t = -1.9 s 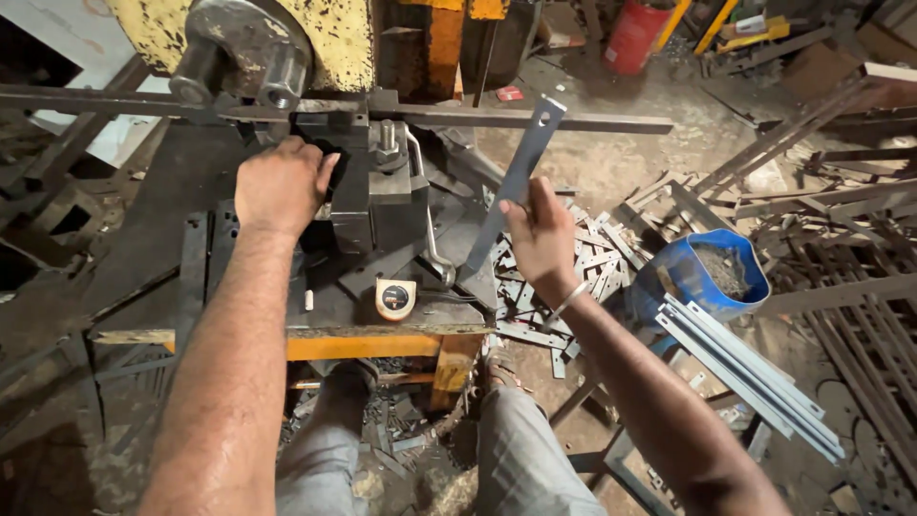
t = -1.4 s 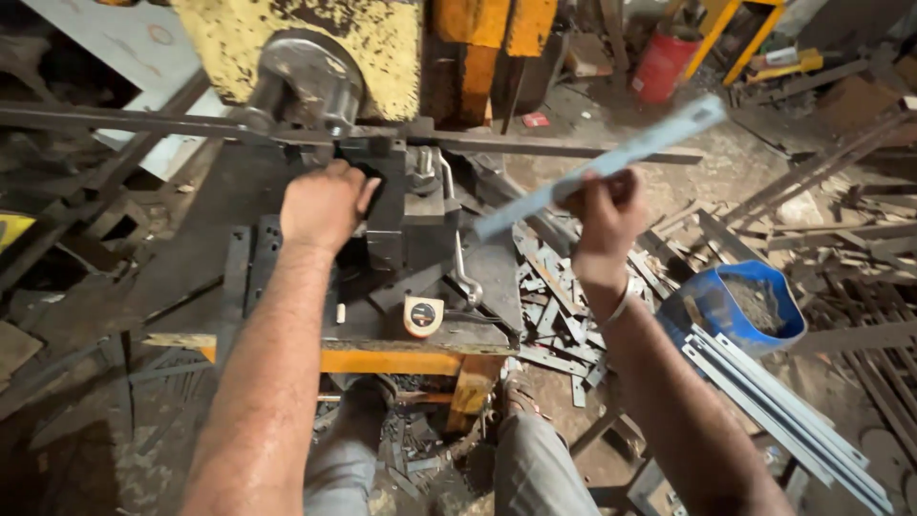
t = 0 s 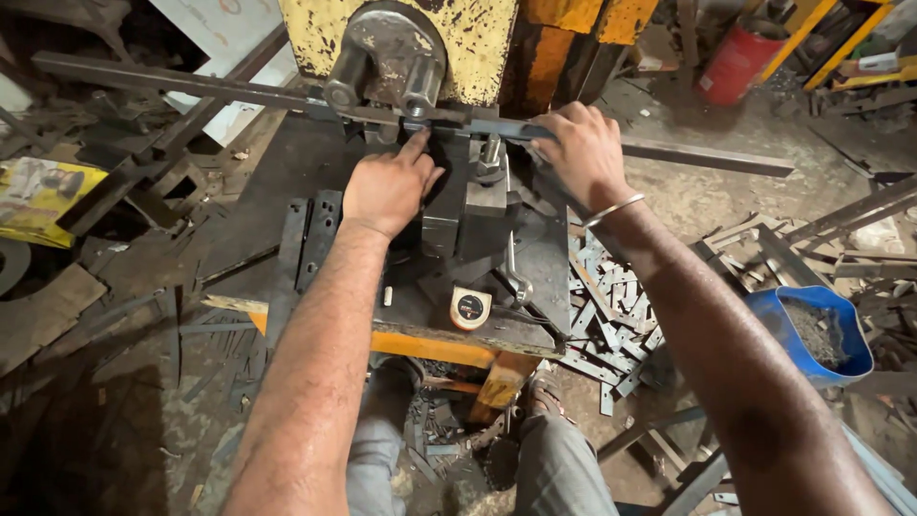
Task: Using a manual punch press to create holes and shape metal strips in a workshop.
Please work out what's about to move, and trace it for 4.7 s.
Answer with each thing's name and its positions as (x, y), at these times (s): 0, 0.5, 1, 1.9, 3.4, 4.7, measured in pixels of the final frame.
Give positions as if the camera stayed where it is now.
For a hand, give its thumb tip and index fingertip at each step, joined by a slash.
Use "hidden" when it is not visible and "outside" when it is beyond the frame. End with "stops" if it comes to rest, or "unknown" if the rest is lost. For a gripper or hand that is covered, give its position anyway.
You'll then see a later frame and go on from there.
right hand: (534, 143)/(535, 122) (530, 142)/(536, 121) (528, 141)/(535, 123) (529, 143)/(536, 128) (521, 137)/(530, 123) (550, 150)/(554, 127)

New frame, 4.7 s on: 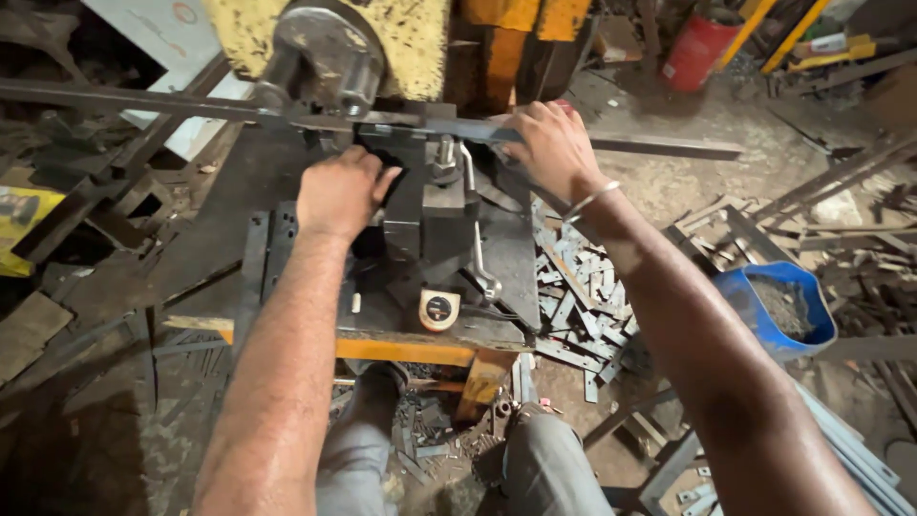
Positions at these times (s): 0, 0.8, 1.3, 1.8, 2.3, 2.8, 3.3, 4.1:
gray metal strip with end holes: (480, 130) (677, 440) (662, 498) (662, 514) outside (663, 500) outside outside
left hand: (398, 173)/(371, 179) (374, 212)/(372, 225) (612, 443)/(603, 432) (565, 420)/(591, 444) (595, 426)/(621, 445) (641, 460)/(640, 440) (662, 481)/(658, 466) (517, 439)/(521, 422)
right hand: (508, 150)/(511, 126) (707, 496)/(738, 480) outside outside outside outside outside outside

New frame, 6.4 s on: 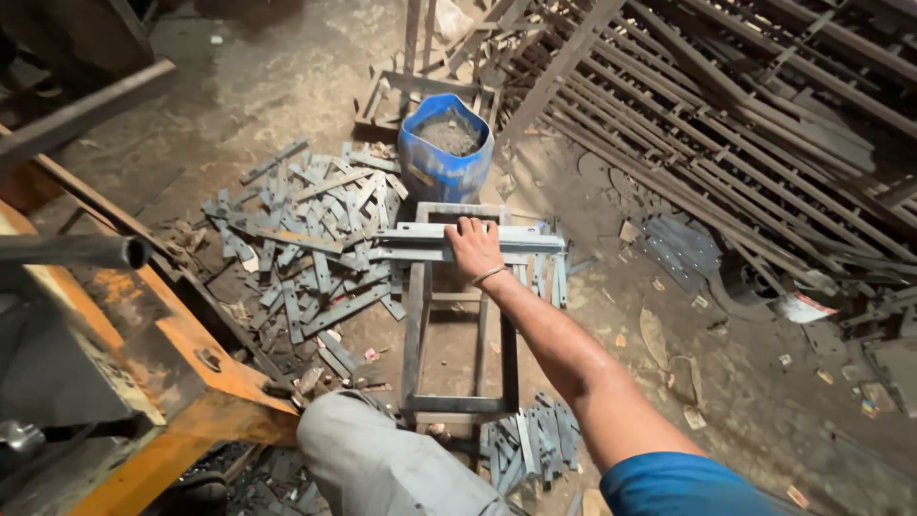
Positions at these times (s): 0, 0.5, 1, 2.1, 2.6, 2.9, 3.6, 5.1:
gray metal strip with end holes: hidden hidden hidden (290, 445) (258, 494) outside outside outside
bunch of long gray metal strips: (466, 241) (471, 319) (471, 311) (476, 286) stops
right hand: (450, 259)/(450, 231) (458, 337)/(445, 302) (458, 329)/(466, 313) (318, 386)/(306, 388) (253, 499)/(238, 489) outside (258, 500)/(239, 511) outside

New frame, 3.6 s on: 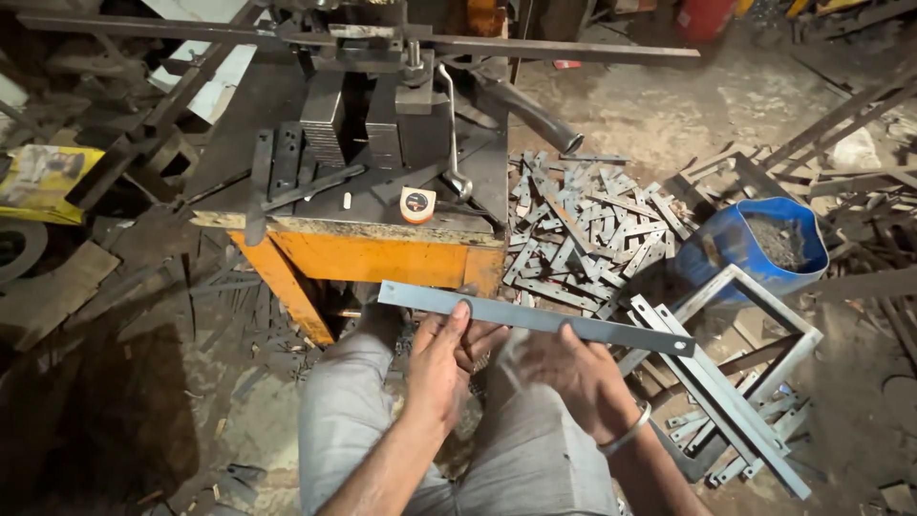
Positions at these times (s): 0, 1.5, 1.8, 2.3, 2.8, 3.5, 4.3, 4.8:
gray metal strip with end holes: (536, 320) (546, 46) (532, 42) (486, 33) (483, 31) (474, 38) stops
left hand: (459, 309)/(471, 298) (382, 94)/(371, 75) (384, 95)/(370, 78) (388, 92)/(368, 78) (391, 93)/(361, 79) (392, 96)/(358, 96) (386, 95)/(368, 94) (389, 98)/(364, 109)
right hand: (567, 332)/(543, 327) (542, 63)/(542, 37) (522, 54)/(527, 34) (476, 40)/(483, 23) (477, 38)/(483, 21) (471, 46)/(477, 29) stops

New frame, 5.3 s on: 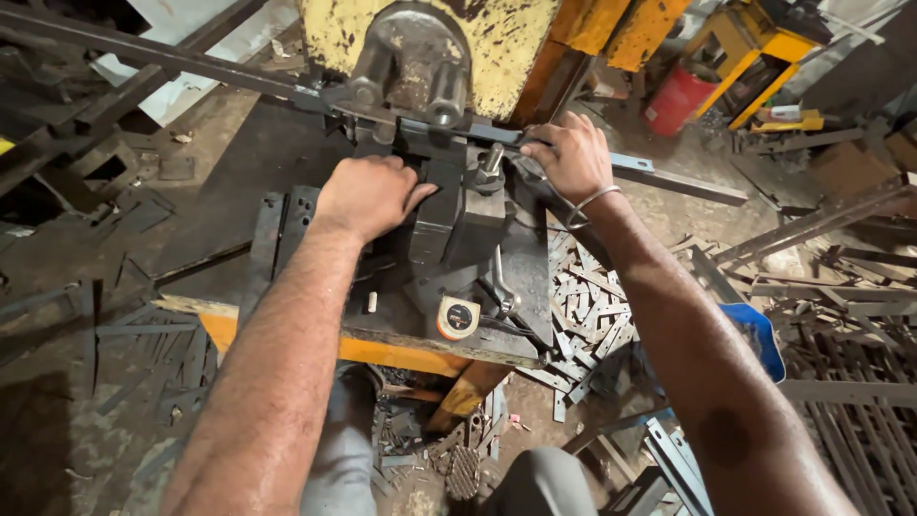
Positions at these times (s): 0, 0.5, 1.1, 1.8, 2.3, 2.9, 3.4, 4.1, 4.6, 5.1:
gray metal strip with end holes: (524, 143) (530, 145) (601, 216) (674, 441) (679, 485) outside outside hidden hidden hidden
gray metal strip with end holes: hidden hidden hidden hidden hidden hidden (602, 466) (645, 492) outside (560, 431)
left hand: (432, 191)/(399, 190) (430, 193)/(397, 192) (427, 190)/(395, 189) (498, 331)/(504, 324) (594, 421)/(594, 390) (566, 406)/(563, 392) (440, 353)/(448, 351) (450, 394)/(453, 387) (466, 418)/(471, 409) (576, 487)/(579, 477)
right hand: (523, 151)/(530, 137) (524, 158)/(532, 136) (641, 244)/(649, 234) outside/(745, 500) outside outside outside outside outside outside/(664, 507)

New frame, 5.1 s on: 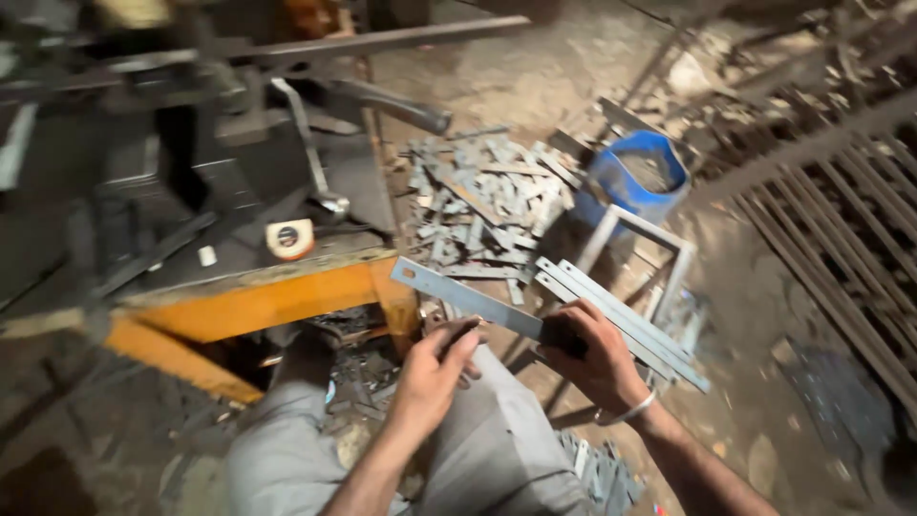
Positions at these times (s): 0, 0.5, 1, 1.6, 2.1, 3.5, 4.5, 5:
gray metal strip with end holes: (494, 310) (441, 242) (522, 270) (499, 285) (473, 155) (375, 55) stops
left hand: (471, 339)/(481, 331) (438, 327)/(450, 305) (388, 366)/(399, 341) (380, 320)/(407, 303) (315, 172)/(333, 178) (232, 95)/(207, 97) (238, 97)/(214, 109) (240, 97)/(218, 109)
right hand: (545, 352)/(551, 322) (478, 330)/(494, 304) (511, 269)/(500, 266) (502, 324)/(499, 312) (476, 161)/(464, 138) (332, 40)/(334, 20) (327, 42)/(325, 21) (326, 46)/(321, 25)

